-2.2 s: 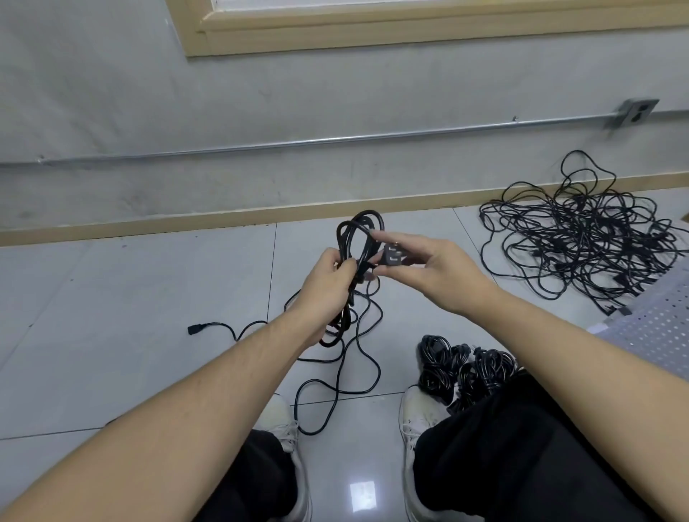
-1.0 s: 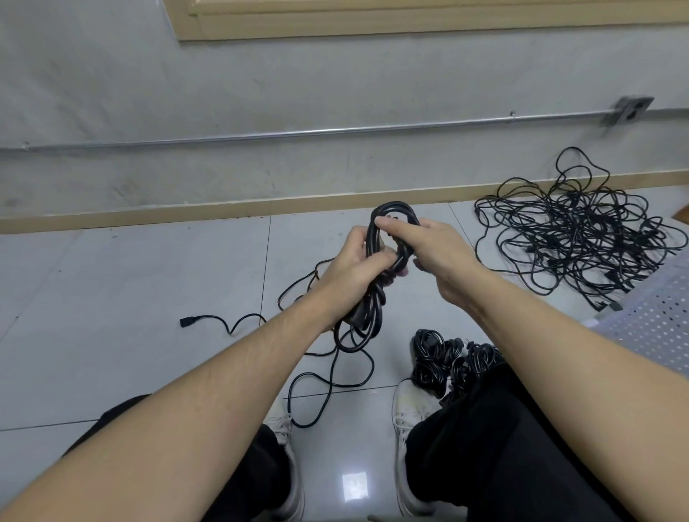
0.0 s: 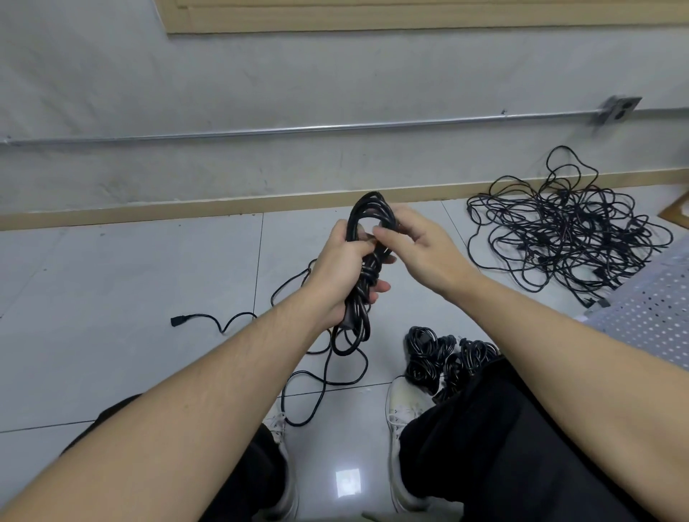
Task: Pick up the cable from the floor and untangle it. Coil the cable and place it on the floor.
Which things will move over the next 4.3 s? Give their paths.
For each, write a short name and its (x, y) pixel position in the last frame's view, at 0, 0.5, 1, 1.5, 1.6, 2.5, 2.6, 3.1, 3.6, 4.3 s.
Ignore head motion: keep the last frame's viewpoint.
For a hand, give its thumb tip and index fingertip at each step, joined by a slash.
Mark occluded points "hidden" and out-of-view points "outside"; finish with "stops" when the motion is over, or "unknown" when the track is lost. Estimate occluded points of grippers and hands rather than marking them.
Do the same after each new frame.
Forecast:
black power cable: (366, 271) (389, 274) (436, 285) (455, 336) (450, 342) (450, 357) (447, 362) hidden hidden hidden
black power cable: (320, 353) (320, 353) (320, 353) (320, 353) (320, 353) (320, 353) (320, 353) (320, 353) (322, 285) (313, 287)
left hand: (370, 241)/(372, 239) (401, 249)/(405, 234) (443, 262)/(421, 283) (460, 335)/(441, 344) (455, 344)/(435, 354) (397, 329)/(396, 333) (385, 331)/(385, 334) (344, 331)/(340, 325) (346, 353)/(344, 353) (297, 362)/(304, 360)
right hand: (377, 229)/(369, 227) (380, 210)/(380, 226) (429, 225)/(431, 243) (463, 324)/(458, 318) (459, 335)/(452, 328) (448, 334)/(440, 324) (434, 332)/(427, 325) (360, 334)/(355, 327) (347, 352)/(345, 334) (346, 344)/(345, 339)

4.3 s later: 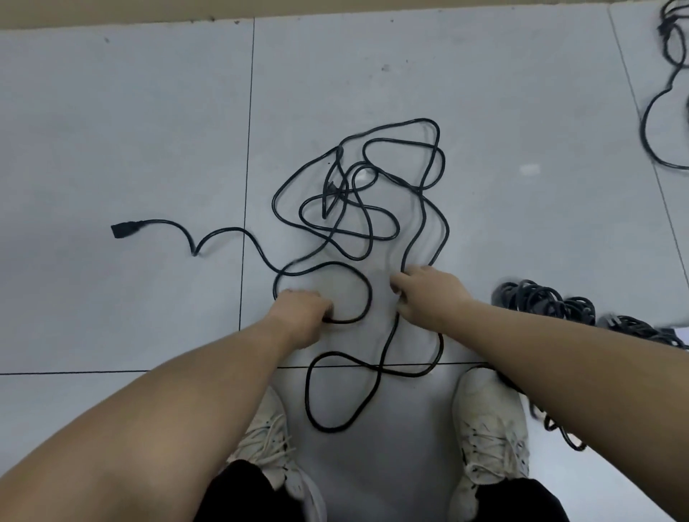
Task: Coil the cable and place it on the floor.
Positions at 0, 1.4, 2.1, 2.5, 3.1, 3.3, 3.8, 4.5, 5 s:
black power cable: (357, 237) (361, 228) (352, 257) (368, 294) hidden hidden hidden hidden hidden
left hand: (317, 315)/(328, 308) (195, 264)/(210, 250) (265, 188)/(262, 184) (46, 112)/(98, 130) unknown
right hand: (400, 298)/(397, 286) (333, 269)/(328, 268) (287, 212)/(294, 219) (374, 260)/(444, 294) unknown

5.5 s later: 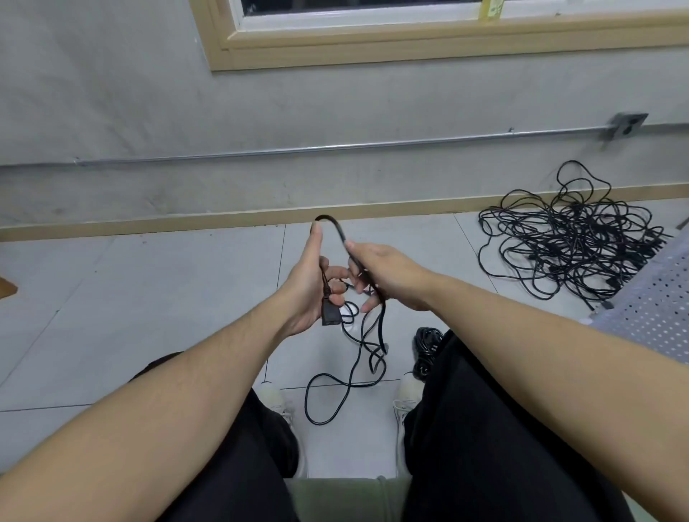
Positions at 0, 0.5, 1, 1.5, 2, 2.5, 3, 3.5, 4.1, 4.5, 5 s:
black power cable: (361, 317) (344, 312) (354, 317) (335, 297) (312, 291) (352, 281) (366, 281) (370, 268) (367, 271) (313, 259) (332, 269)
left hand: (321, 224)/(327, 265) (352, 238)/(353, 258) (376, 275)/(382, 280) (318, 219)/(325, 226) (275, 226)/(283, 231) (358, 266)/(346, 281) (364, 276)/(371, 295) (380, 266)/(368, 279) (390, 279)/(375, 280) (307, 208)/(308, 221) (343, 235)/(343, 255)
right hand: (344, 243)/(351, 272) (344, 238)/(341, 260) (397, 209)/(385, 235) (346, 238)/(321, 295) (341, 306)/(366, 304) (359, 261)/(398, 273) (373, 227)/(390, 234) (381, 209)/(404, 217) (388, 198)/(394, 211) (338, 285)/(332, 308) (364, 246)/(363, 259)

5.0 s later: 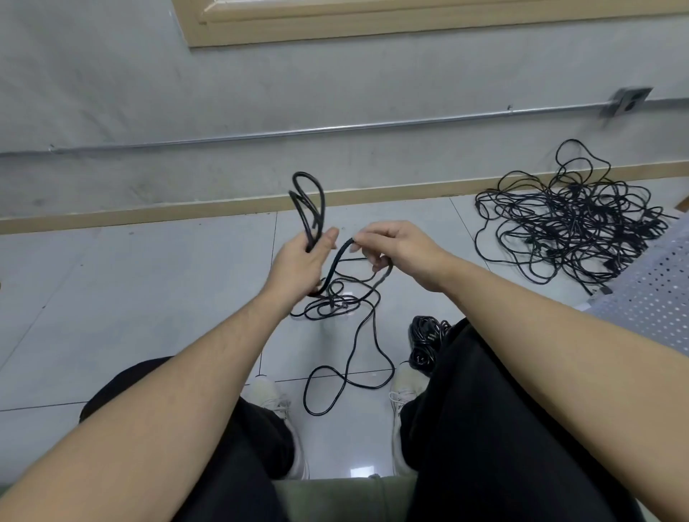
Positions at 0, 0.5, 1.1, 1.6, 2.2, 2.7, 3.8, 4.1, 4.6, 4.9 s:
black power cable: (321, 264) (324, 261) (356, 262) (368, 270) (329, 230) (247, 215) (354, 262) (349, 264) (355, 259) (359, 256)
left hand: (332, 227)/(332, 248) (332, 242)/(329, 262) (372, 263)/(365, 287) (383, 273)/(381, 294) (347, 215)/(347, 216) (270, 206)/(258, 213) (375, 268)/(343, 286) (363, 274)/(342, 302) (367, 275)/(363, 297) (373, 275)/(348, 304)
right hand: (354, 239)/(353, 254) (357, 264)/(383, 281) (362, 203)/(394, 201) (385, 186)/(401, 198) (367, 221)/(337, 227) (352, 292)/(375, 292) (363, 211)/(381, 202) (365, 230)/(369, 245) (375, 188)/(384, 208) (383, 172)/(359, 189)

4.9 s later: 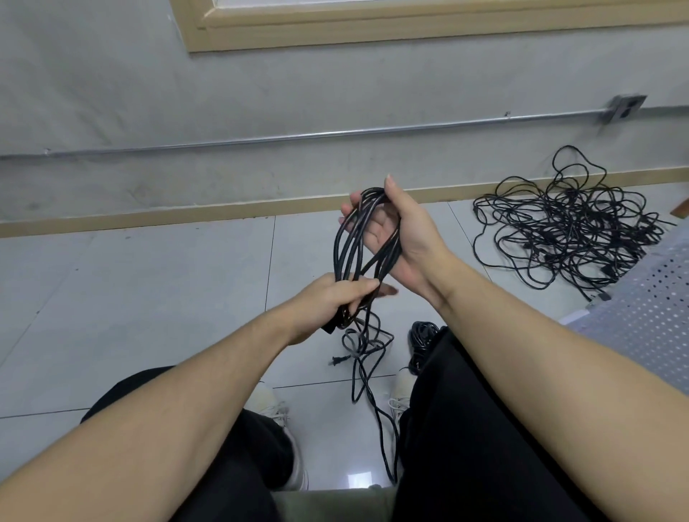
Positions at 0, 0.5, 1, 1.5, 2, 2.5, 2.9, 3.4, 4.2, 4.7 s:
black power cable: (361, 264) (366, 288) (311, 238) (235, 218) (339, 270) (336, 275) (357, 264) (319, 239) (262, 218) (264, 228)
left hand: (375, 283)/(350, 313) (390, 304)/(383, 313) (310, 205)/(322, 234) (256, 204)/(264, 229) (364, 274)/(338, 312) (350, 295)/(324, 313) (373, 283)/(353, 300) (351, 254)/(338, 274) (292, 216)/(283, 242) (295, 228)/(299, 246)
right hand: (385, 180)/(360, 196) (375, 191)/(370, 216) (343, 248)/(319, 274) (346, 298)/(366, 303) (350, 236)/(391, 241) (345, 233)/(372, 205) (363, 206)/(369, 186) (358, 257)/(343, 266) (331, 296)/(339, 287) (371, 281)/(379, 282)

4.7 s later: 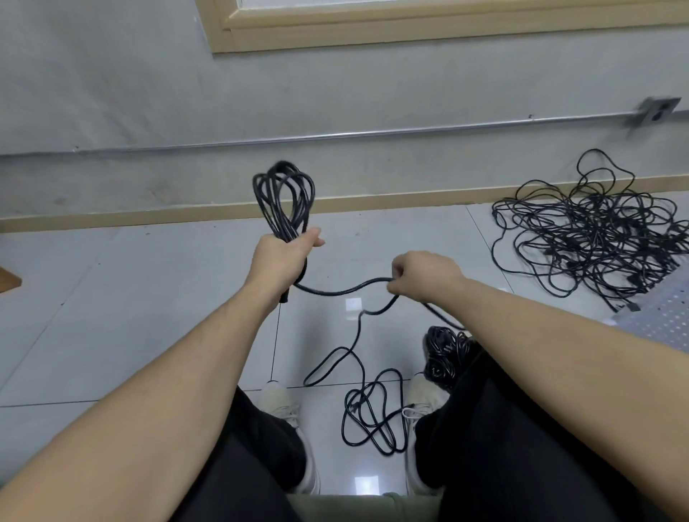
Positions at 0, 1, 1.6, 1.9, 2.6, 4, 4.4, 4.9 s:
black power cable: (286, 228) (301, 240) (333, 259) (346, 263) (366, 263) (272, 229) (358, 260) (364, 270)
left hand: (318, 229)/(321, 247) (313, 229)/(330, 255) (350, 270)/(327, 298) (367, 290)/(331, 294) (389, 279)/(386, 300) (301, 222)/(300, 247) (388, 252)/(375, 302) (387, 298)/(359, 313)
right hand: (392, 285)/(401, 285) (404, 279)/(398, 234) (383, 235)/(402, 247) (384, 228)/(416, 243) (389, 203)/(412, 215) (375, 259)/(375, 274) (378, 227)/(410, 236) (373, 226)/(408, 192)

